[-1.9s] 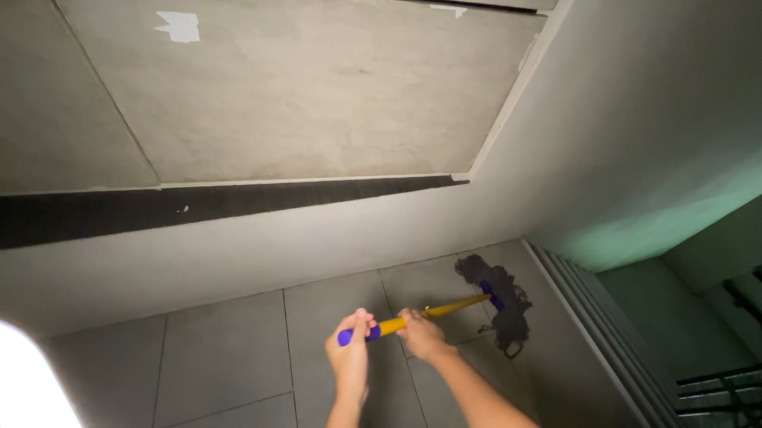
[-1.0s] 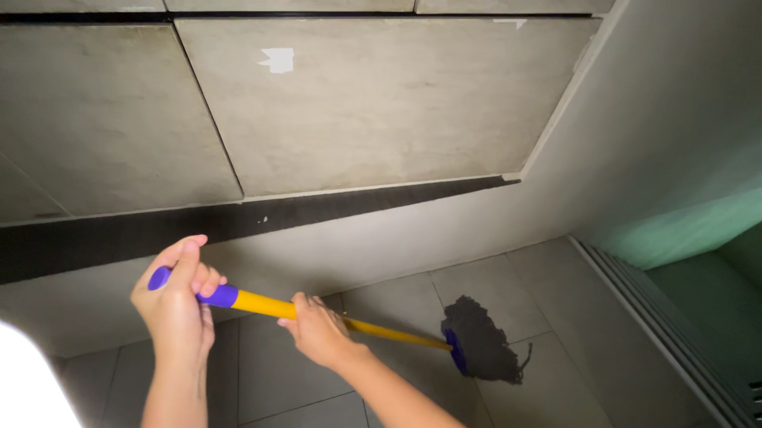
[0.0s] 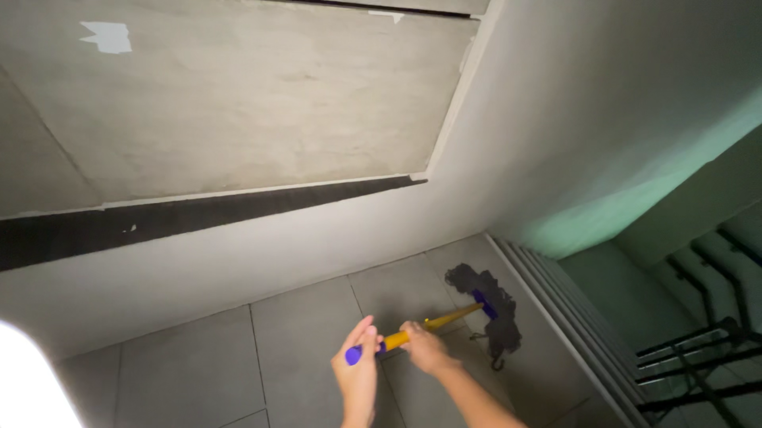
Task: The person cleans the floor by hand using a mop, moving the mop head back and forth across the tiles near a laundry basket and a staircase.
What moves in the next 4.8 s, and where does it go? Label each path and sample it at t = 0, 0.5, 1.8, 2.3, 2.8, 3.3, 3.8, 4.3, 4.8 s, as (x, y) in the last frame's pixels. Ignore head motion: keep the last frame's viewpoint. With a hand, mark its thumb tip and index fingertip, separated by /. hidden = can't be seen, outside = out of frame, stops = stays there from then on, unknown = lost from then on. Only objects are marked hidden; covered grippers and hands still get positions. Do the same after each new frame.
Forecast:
string mop with yellow and purple handle: (438, 322) (380, 340) (426, 366) (476, 356) (320, 408) outside (423, 402) (472, 397) (360, 412)
left hand: (373, 330)/(372, 320) (263, 336)/(271, 326) (304, 369)/(316, 389) (408, 382)/(416, 382) (71, 396)/outside outside (258, 393)/(269, 422) (370, 414)/outside (139, 376)/(151, 391)
right hand: (405, 347)/(406, 333) (332, 357)/(338, 340) (370, 385)/(374, 366) (437, 382)/(438, 363) (234, 424)/(255, 402) outside/(197, 420) (342, 421)/(355, 397) (421, 414)/(427, 399) (274, 409)/(291, 390)

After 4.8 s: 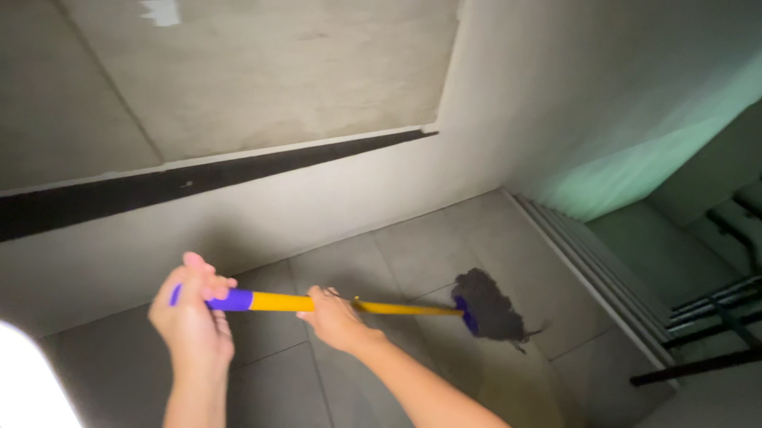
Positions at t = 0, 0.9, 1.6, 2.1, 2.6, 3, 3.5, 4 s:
string mop with yellow and purple handle: (369, 307) (423, 310) (456, 295) (310, 339) (375, 346) (447, 312) (509, 305) (422, 317)
left hand: (198, 263)/(208, 274) (295, 284)/(310, 300) (367, 285)/(379, 305) (32, 255)/(69, 283) (154, 249)/(177, 283) (315, 294)/(330, 320) (462, 330)/(469, 325) (307, 306)/(325, 328)
right hand: (301, 314)/(314, 302) (362, 322)/(369, 307) (403, 310)/(409, 296) (221, 338)/(240, 323) (279, 335)/(297, 320) (379, 330)/(383, 313) (479, 331)/(476, 313) (363, 328)/(371, 308)

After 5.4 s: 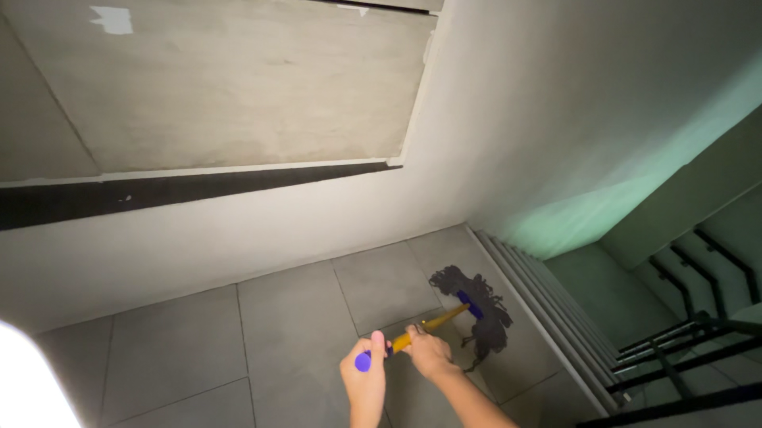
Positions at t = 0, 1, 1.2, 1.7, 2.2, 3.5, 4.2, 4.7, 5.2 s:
string mop with yellow and purple handle: (433, 323) (206, 320) (207, 317) (315, 301) (366, 272) (232, 260) (311, 242) (355, 245) (266, 234)
left hand: (376, 333)/(384, 353) outside outside (197, 287)/(207, 310) (300, 246)/(308, 266) (86, 216)/(104, 215) (219, 216)/(230, 215) (292, 236)/(299, 235) (114, 182)/(119, 187)
right hand: (403, 347)/(411, 330) (128, 324)/(157, 315) (131, 326)/(159, 316) (276, 322)/(286, 308) (338, 287)/(347, 275) (187, 271)/(204, 266) (278, 260)/(288, 253) (336, 269)/(339, 261) (214, 245)/(226, 235)

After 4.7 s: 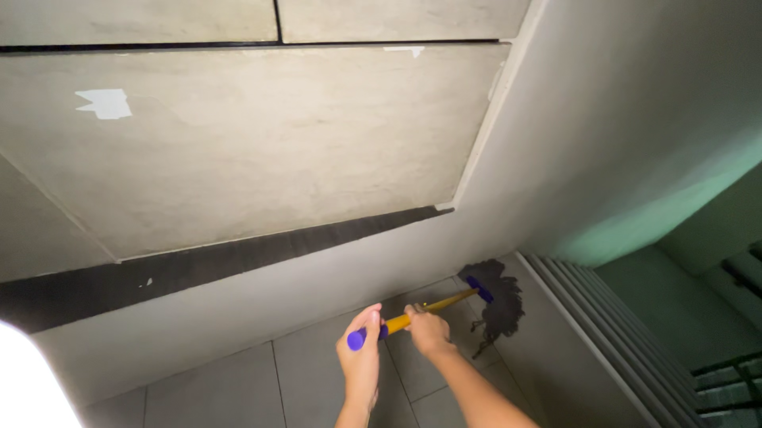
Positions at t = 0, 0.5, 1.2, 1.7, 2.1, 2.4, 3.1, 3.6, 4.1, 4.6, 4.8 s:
string mop with yellow and purple handle: (436, 307) (342, 312) (333, 330) (429, 299) (360, 307) (264, 320) (330, 314) (432, 294) (396, 296) (280, 311) (281, 320)
left hand: (373, 315)/(379, 309) (177, 283)/(183, 287) (154, 332)/(170, 356) (356, 304)/(367, 316) (225, 292)/(234, 308) outside/(33, 312) (147, 321)/(173, 349) (359, 304)/(371, 316) (278, 287)/(289, 301) (20, 233)/(52, 268) (28, 273)/(53, 313)
right hand: (408, 326)/(410, 315) (280, 321)/(291, 305) (278, 354)/(280, 340) (403, 322)/(405, 312) (314, 320)/(323, 308) (196, 334)/(206, 319) (276, 348)/(279, 333) (405, 320)/(405, 306) (349, 314)/(357, 301) (206, 318)/(219, 303) (211, 335)/(225, 322)

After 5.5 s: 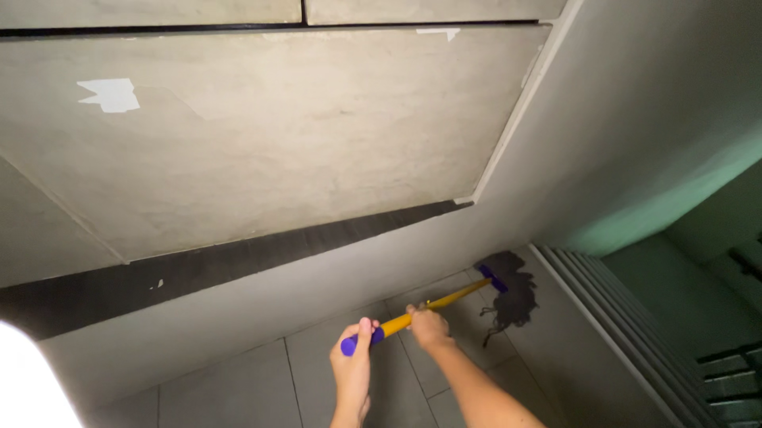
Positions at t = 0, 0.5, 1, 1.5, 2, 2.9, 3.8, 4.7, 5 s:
string mop with yellow and purple handle: (438, 303) (354, 330) (278, 341) (369, 316) (450, 307) (326, 351) (489, 294) (334, 328) (362, 323)
left hand: (362, 323)/(373, 330) (178, 316)/(175, 323) outside/(4, 318) (198, 292)/(210, 303) (399, 333)/(405, 339) (58, 306)/(85, 358) (449, 316)/(457, 325) (109, 259)/(113, 302) (172, 281)/(174, 314)
right hand: (409, 320)/(409, 311) (287, 336)/(299, 318) (194, 348)/(211, 331) (302, 329)/(314, 316) (427, 328)/(426, 313) (246, 354)/(261, 326) (475, 322)/(472, 308) (257, 330)/(280, 319) (291, 332)/(307, 320)

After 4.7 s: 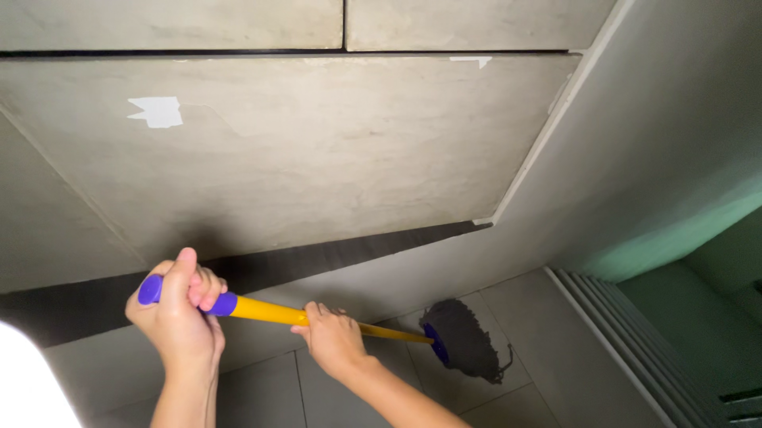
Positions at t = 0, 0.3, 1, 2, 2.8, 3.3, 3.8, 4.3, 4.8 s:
string mop with yellow and purple handle: (367, 329) (390, 328) (472, 316) (373, 367) (476, 347) (343, 406) (365, 404) (470, 383) (414, 410)
left hand: (186, 253)/(187, 291) (228, 278)/(229, 307) (400, 316)/(408, 339) (184, 288)/(182, 321) (382, 346)/(393, 370) (83, 355)/(104, 373) (160, 339)/(168, 369) (391, 387)/(399, 409) (200, 383)/(207, 409)
right hand: (292, 329)/(312, 321) (320, 335)/(335, 324) (438, 335)/(442, 320) (298, 358)/(311, 342) (428, 360)/(436, 338) (252, 406)/(277, 382) (282, 395)/(304, 377) (430, 388)/(431, 368) (323, 397)/(339, 376)

